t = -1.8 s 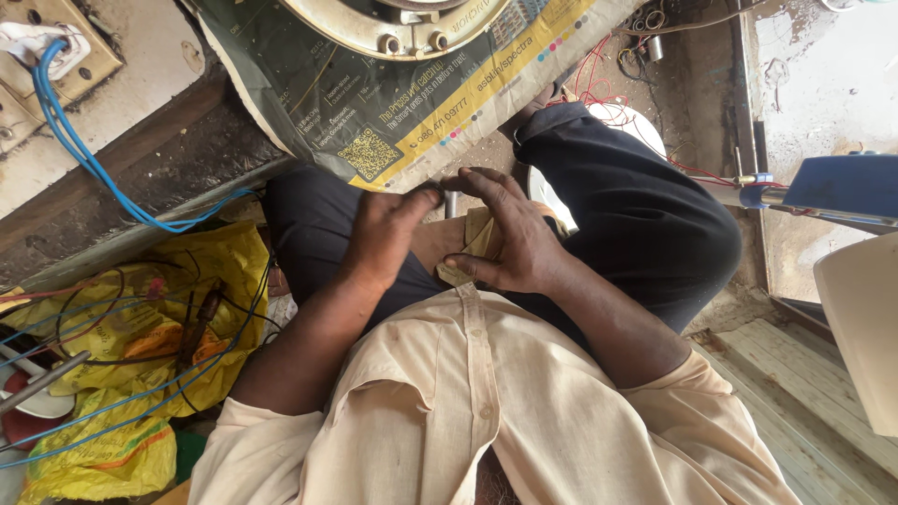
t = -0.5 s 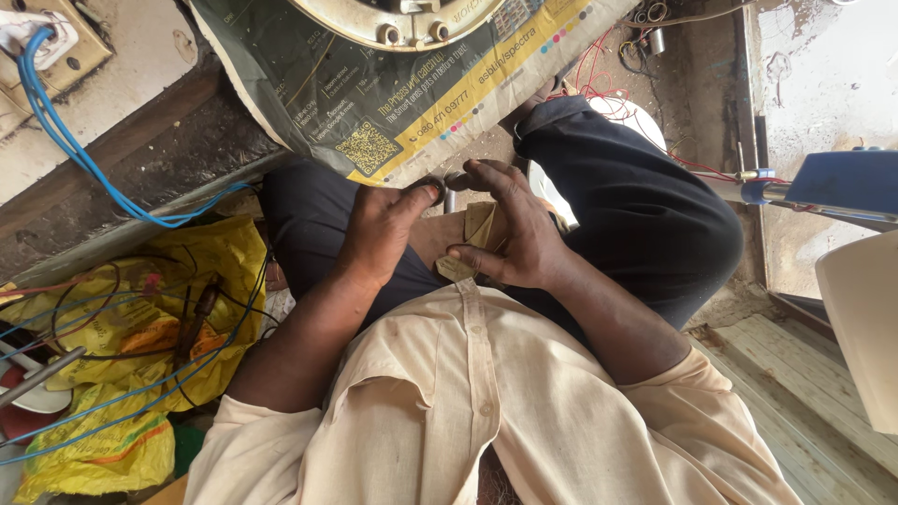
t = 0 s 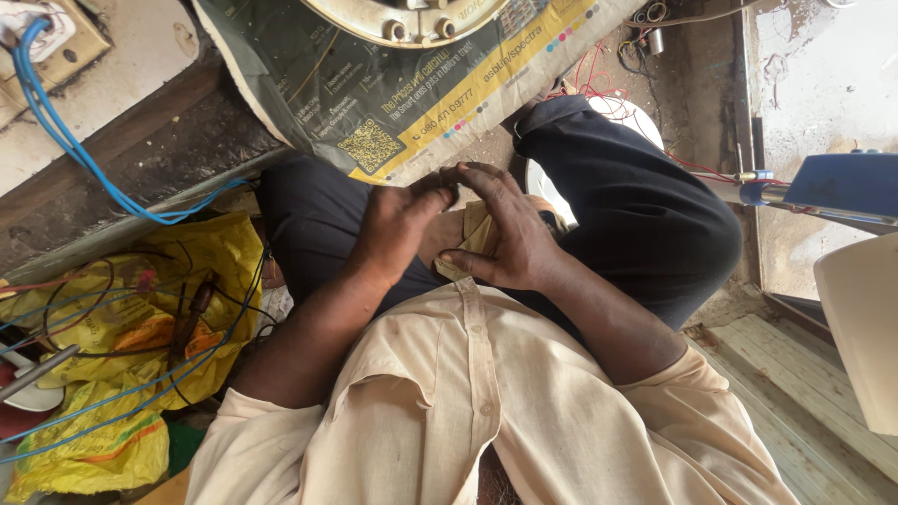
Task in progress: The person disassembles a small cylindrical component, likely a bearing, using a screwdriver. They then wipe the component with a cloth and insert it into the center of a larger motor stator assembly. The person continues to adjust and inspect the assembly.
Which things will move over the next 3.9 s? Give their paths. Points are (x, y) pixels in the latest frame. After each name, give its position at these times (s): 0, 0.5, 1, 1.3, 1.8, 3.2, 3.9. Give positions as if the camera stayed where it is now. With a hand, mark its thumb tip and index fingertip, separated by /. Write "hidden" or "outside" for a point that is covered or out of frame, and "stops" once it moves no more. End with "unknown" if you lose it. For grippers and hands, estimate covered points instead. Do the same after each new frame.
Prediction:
small dark metal bearing: (448, 191) (456, 198) (461, 202) (437, 185) (446, 193) (436, 113) (441, 101)
left hand: (441, 194)/(455, 180) (451, 201)/(463, 187) (454, 202)/(465, 189) (433, 188)/(445, 168) (441, 194)/(453, 177) (433, 107)/(432, 63) (438, 104)/(414, 34)
right hand: (448, 260)/(463, 167) (442, 261)/(456, 167) (444, 258)/(457, 165) (447, 253)/(467, 161) (444, 257)/(461, 164) (420, 178)/(464, 34) (425, 169)/(478, 36)

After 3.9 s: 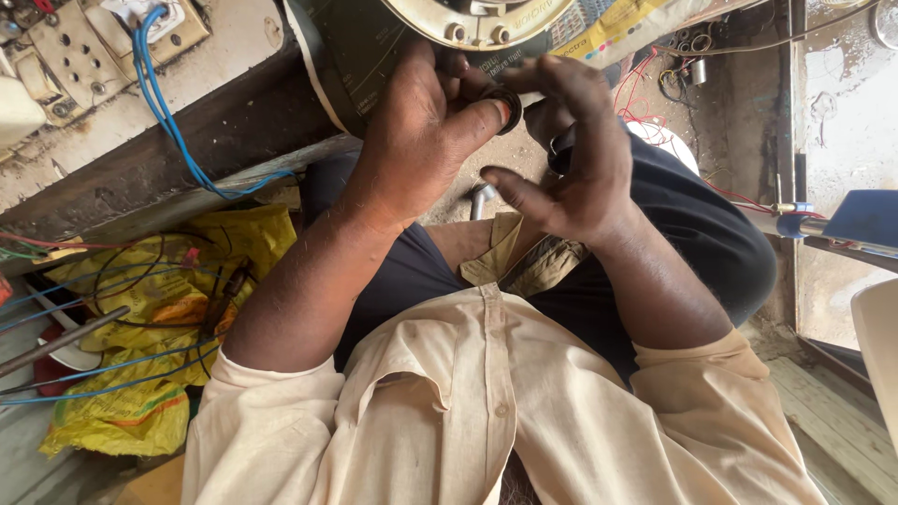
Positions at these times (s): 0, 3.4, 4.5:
fan motor stator with copper coils in cream housing: (480, 11) outside outside
left hand: (500, 113)/(486, 48) outside outside
right hand: (481, 172)/(553, 53) outside outside

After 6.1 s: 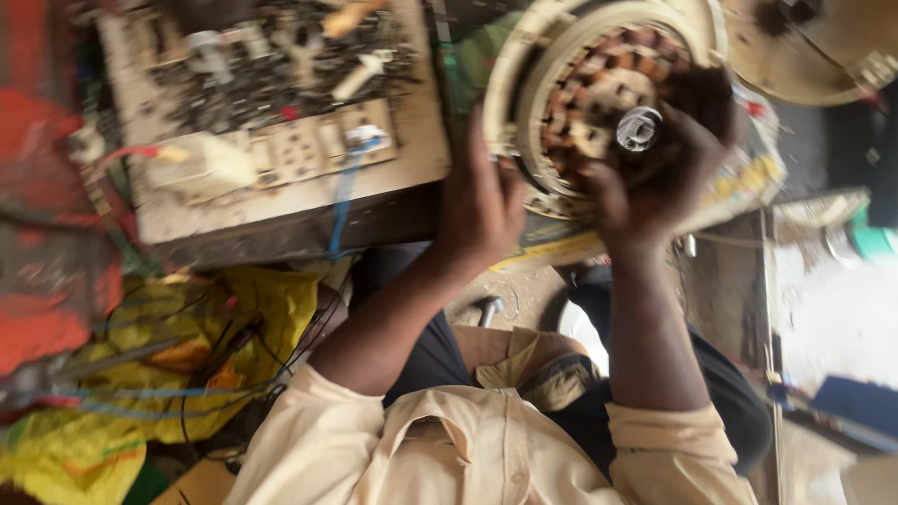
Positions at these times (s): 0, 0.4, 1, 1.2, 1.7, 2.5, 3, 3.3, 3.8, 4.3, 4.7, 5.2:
fan motor stator with copper coils in cream housing: (603, 101) (597, 98) (606, 89) (598, 88) (600, 83) (604, 101) (609, 101) (607, 101) (606, 102) (608, 103) (607, 100) (610, 95)
left hand: (508, 165)/(471, 106) (506, 173)/(471, 108) (513, 151)/(492, 85) (511, 154)/(493, 86) (504, 158)/(484, 91) stops
right hand: (590, 166)/(672, 115) (584, 166)/(676, 123) (590, 163)/(684, 108) (586, 164)/(680, 103) (577, 154)/(678, 109) (582, 160)/(688, 119) (590, 155)/(674, 118) (582, 159)/(674, 114) (579, 163)/(683, 113) (582, 158)/(677, 120) (583, 160)/(678, 117) (593, 151)/(677, 113)

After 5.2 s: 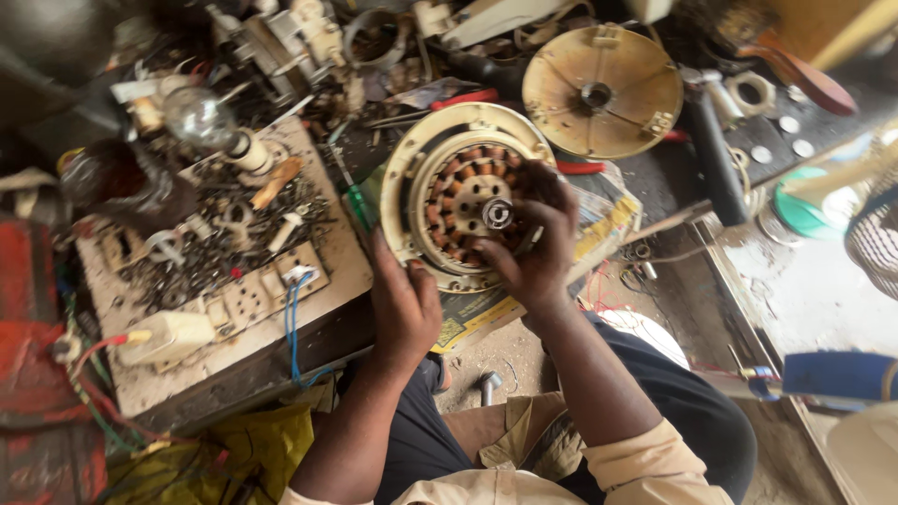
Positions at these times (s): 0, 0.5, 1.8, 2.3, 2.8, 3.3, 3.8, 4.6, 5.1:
fan motor stator with copper coils in cream housing: (469, 196) (464, 210) (473, 207) (467, 226) (465, 225) (465, 220) (469, 213) (479, 238) (479, 238)
dirty brown cloth rag: hidden hidden hidden hidden hidden hidden (425, 69) (580, 170) (578, 471)
left hand: (414, 266)/(379, 219) (429, 271)/(376, 239) (406, 253)/(356, 196) (378, 89)/(359, 68) (394, 68)/(385, 59) (420, 87)/(418, 92) (363, 25)/(363, 31) outside (444, 351)/(432, 330)
right hand: (471, 238)/(517, 197) (477, 249)/(517, 196) (484, 245)/(528, 197) (483, 259)/(524, 205) (485, 251)/(523, 206) (485, 241)/(524, 203) (490, 233)/(527, 193) (534, 273)/(601, 213) (626, 499)/(608, 365)

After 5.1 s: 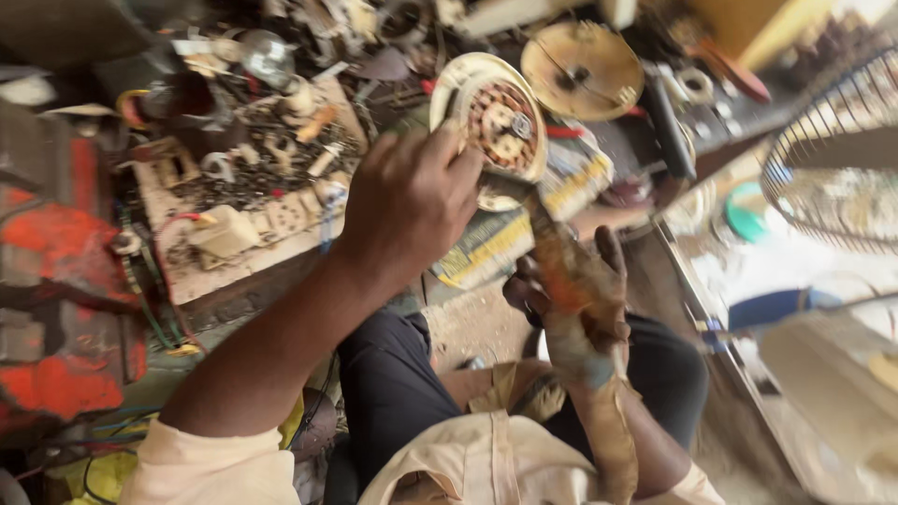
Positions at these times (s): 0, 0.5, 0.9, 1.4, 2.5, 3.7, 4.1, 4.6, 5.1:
small dark metal bearing: (519, 292) (497, 353) hidden hidden hidden hidden hidden hidden hidden
dirty brown cloth rag: (572, 288) (509, 320) (506, 315) (500, 341) (499, 361) (489, 377) (498, 365) (526, 319) (529, 383)
left hand: (471, 180)/(466, 153) (480, 314)/(483, 301) (449, 324)/(445, 313) (493, 359)/(523, 372) (513, 345)/(500, 336) (474, 353)/(503, 351) (483, 358)/(499, 349) (523, 381)/(521, 327) (523, 358)/(534, 333)
right hand: (610, 306)/(595, 236) (493, 357)/(513, 298) (549, 348)/(545, 335) (517, 356)/(514, 343) (530, 369)/(501, 311) (487, 364)/(479, 337) (486, 371)/(482, 340) (519, 331)/(531, 300) (541, 350)/(528, 305)

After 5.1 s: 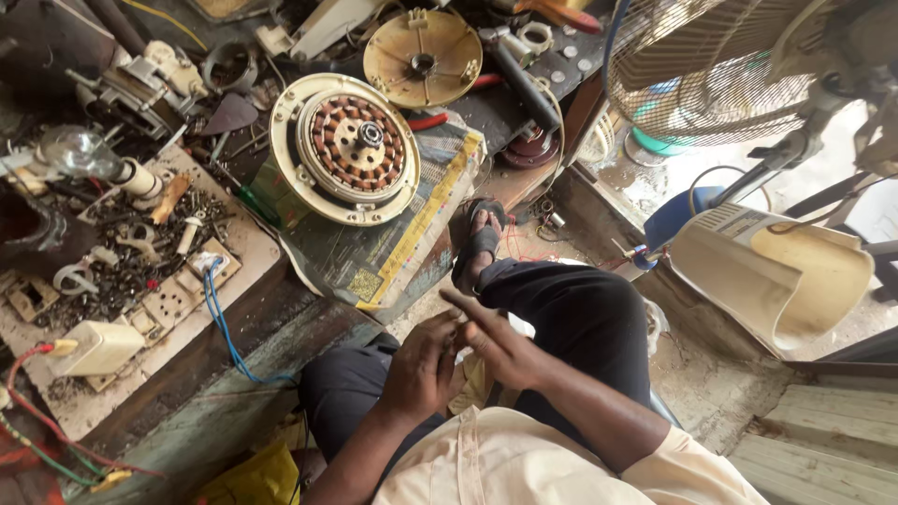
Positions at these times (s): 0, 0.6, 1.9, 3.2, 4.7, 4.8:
dirty brown cloth rag: (470, 368) (472, 370) (439, 326) hidden (447, 332) (445, 336)
left hand: (457, 347)/(457, 319) (467, 359)/(454, 322) (426, 331)/(446, 314) (447, 361)/(442, 324) (438, 326)/(458, 325) (437, 327)/(450, 322)
right hand: (468, 333)/(447, 295) (487, 310)/(444, 306) (437, 337)/(425, 322) (453, 323)/(435, 314) (447, 338)/(448, 331) (446, 339)/(451, 332)

